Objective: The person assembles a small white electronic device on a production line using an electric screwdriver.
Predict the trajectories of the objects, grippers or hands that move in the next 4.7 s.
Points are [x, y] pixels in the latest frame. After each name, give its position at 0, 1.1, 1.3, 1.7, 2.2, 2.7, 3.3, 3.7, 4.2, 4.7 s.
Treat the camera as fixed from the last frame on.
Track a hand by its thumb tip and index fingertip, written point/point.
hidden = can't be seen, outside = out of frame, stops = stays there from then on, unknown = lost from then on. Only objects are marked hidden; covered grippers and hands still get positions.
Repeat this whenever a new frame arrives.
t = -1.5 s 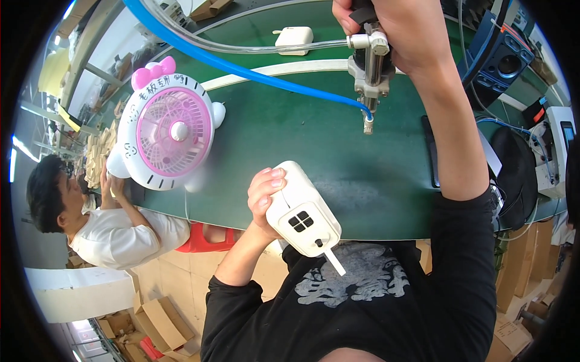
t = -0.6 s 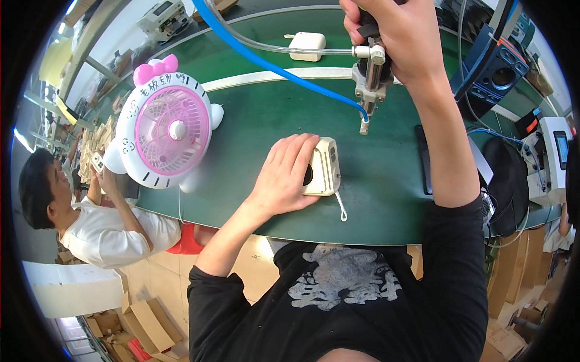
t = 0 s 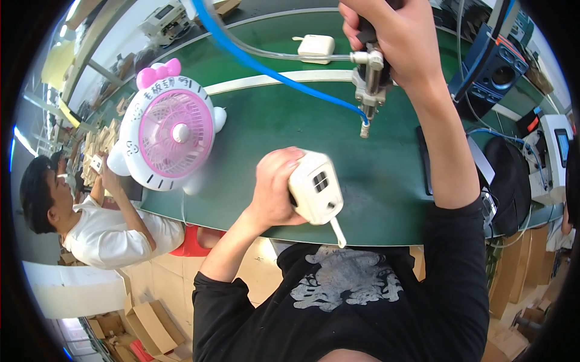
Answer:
cream mini speaker with strap: [314, 187] [336, 202] [343, 208] [340, 215] [342, 219] [350, 241] [365, 258] [369, 259] [349, 252] [362, 257]
black and green electric screwdriver: [372, 43] [355, 56] stops
left hand: [324, 204]/[302, 159] [333, 237]/[334, 163] [340, 252]/[341, 170] [333, 267]/[338, 177] [337, 269]/[339, 179] [350, 275]/[347, 200] [364, 275]/[360, 234] [365, 271]/[359, 233] [345, 284]/[335, 208] [358, 283]/[355, 223]
right hand: outside [338, 253]/[354, 166] [336, 257]/[347, 180] [332, 256]/[340, 194] [334, 259]/[345, 199] [344, 273]/[360, 226] [380, 282]/[376, 219] [391, 287]/[381, 220] [359, 272]/[368, 234] [371, 280]/[377, 250]

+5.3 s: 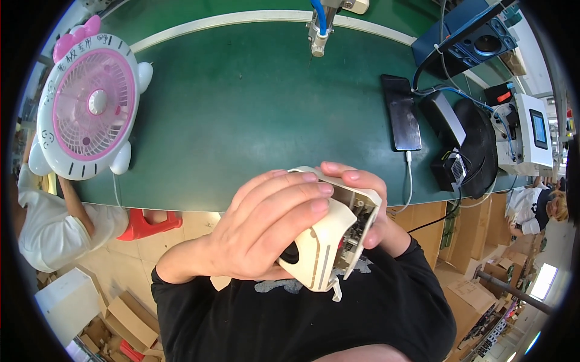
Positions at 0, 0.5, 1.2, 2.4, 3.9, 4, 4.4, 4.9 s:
cream mini speaker with strap: [329, 230] [311, 209] [300, 201] [241, 147] hidden hidden hidden hidden
left hand: [326, 251]/[325, 198] [307, 245]/[310, 160] [296, 246]/[291, 144] [260, 196]/[229, 106] unknown
right hand: [359, 256]/[343, 182] [304, 249]/[318, 201] [295, 241]/[299, 187] [245, 187]/[262, 88] [293, 210]/[281, 171] [294, 207]/[282, 169] [307, 198]/[300, 161] outside

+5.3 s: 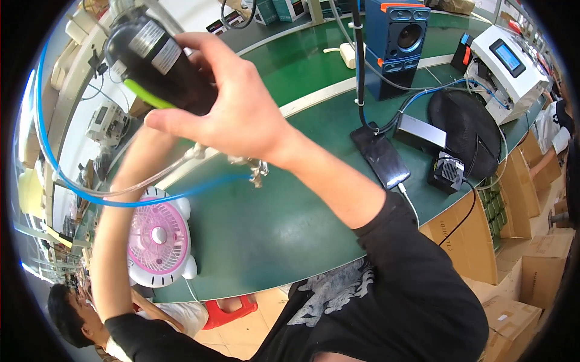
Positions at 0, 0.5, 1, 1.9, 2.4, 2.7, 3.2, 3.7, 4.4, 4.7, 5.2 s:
cream mini speaker with strap: [349, 55] [349, 55] [346, 52] [340, 46] [229, 171] [279, 222] [293, 212] [296, 210] [297, 208] [296, 209] [289, 197]
black and green electric screwdriver: [172, 77] [194, 94] [208, 72] [242, 59] [236, 51] [219, 73] [205, 86] [209, 92] [215, 115] [221, 127] [205, 155]
left hand: [185, 138]/[195, 114] [340, 76]/[346, 56] [350, 66]/[357, 58] [340, 60]/[328, 32] [225, 176]/[208, 156] [257, 225]/[263, 209] [273, 214]/[273, 200] [261, 190]/[256, 186] [306, 229]/[278, 190] [301, 229]/[278, 191] [300, 219]/[275, 178]
right hand: [159, 135]/[180, 47] [182, 154]/[196, 35] [202, 147]/[214, 19] [220, 134]/[236, 12] [217, 118]/[220, 46] [203, 99]/[216, 70] [191, 89]/[201, 27] [187, 101]/[212, 11] [187, 93]/[206, 96] [157, 98]/[181, 92] [127, 128]/[149, 124]

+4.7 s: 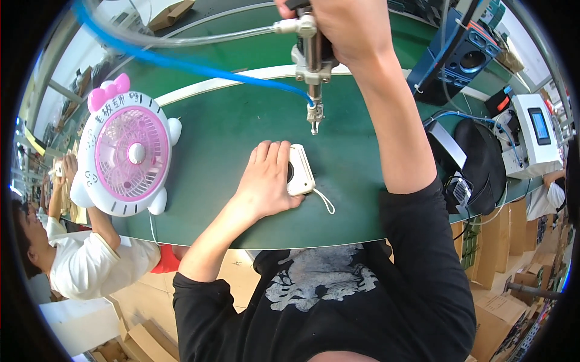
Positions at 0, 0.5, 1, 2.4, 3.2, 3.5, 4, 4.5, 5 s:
cream mini speaker with strap: [294, 170] [291, 155] [292, 157] [315, 146] [326, 146] [317, 147] [306, 149] stops
black and green electric screwdriver: [315, 18] [295, 28] [282, 34] [368, 12] [352, 94] [340, 69] [295, 1] [278, 17] [255, 52]
left hand: [296, 193]/[286, 143] [297, 181]/[287, 128] [298, 181]/[286, 129] [312, 175]/[292, 131] [317, 177]/[299, 133] [315, 175]/[296, 134] [302, 183]/[277, 129] [303, 184]/[280, 131] [303, 183]/[283, 133]

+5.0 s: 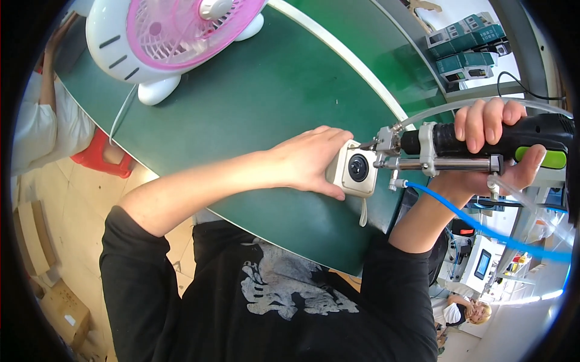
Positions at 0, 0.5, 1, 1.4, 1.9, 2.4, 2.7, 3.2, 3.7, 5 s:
cream mini speaker with strap: [353, 167] [352, 168] [350, 168] [357, 169] [351, 169] [364, 174] [378, 172] [473, 164] [462, 113] hidden
black and green electric screwdriver: [494, 142] [535, 196] [521, 219] [489, 213] [542, 196] [515, 124] [513, 124] [512, 109] [515, 94] [516, 128]
left hand: [338, 196]/[353, 140] [336, 196]/[351, 138] [335, 197]/[348, 137] [338, 198]/[352, 143] [334, 195]/[348, 138] [340, 201]/[361, 132] [336, 185]/[369, 129] [384, 138]/[381, 69] [409, 74]/[397, 42] [318, 84]/[323, 64]

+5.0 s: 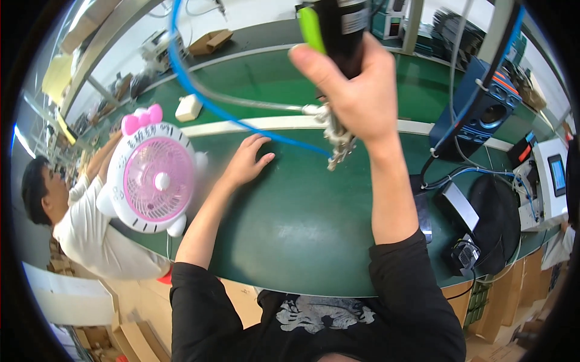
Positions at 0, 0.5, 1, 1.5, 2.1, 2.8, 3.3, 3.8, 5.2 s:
cream mini speaker with strap: [188, 109] [188, 109] [188, 109] [193, 105] [194, 109] [279, 172] [305, 216] [306, 214] [320, 209]
black and green electric screwdriver: [339, 41] [346, 34] [345, 38] [304, 42] [283, 59] [357, 42] [348, 76] [353, 116] [300, 109]
left hand: [272, 156]/[267, 139] [285, 163]/[272, 142] [284, 151]/[276, 140] [213, 107]/[203, 94] [204, 102]/[198, 100] [269, 184]/[273, 152] [305, 208]/[314, 198] [304, 209]/[304, 178] [323, 231]/[314, 185]
right hand: [292, 54]/[313, 52] [311, 48]/[326, 54] [301, 60]/[319, 57] [264, 79]/[292, 58] [260, 98]/[292, 74] [312, 46]/[333, 48] [305, 44]/[319, 43] [328, 42]/[325, 58] outside/[281, 47]

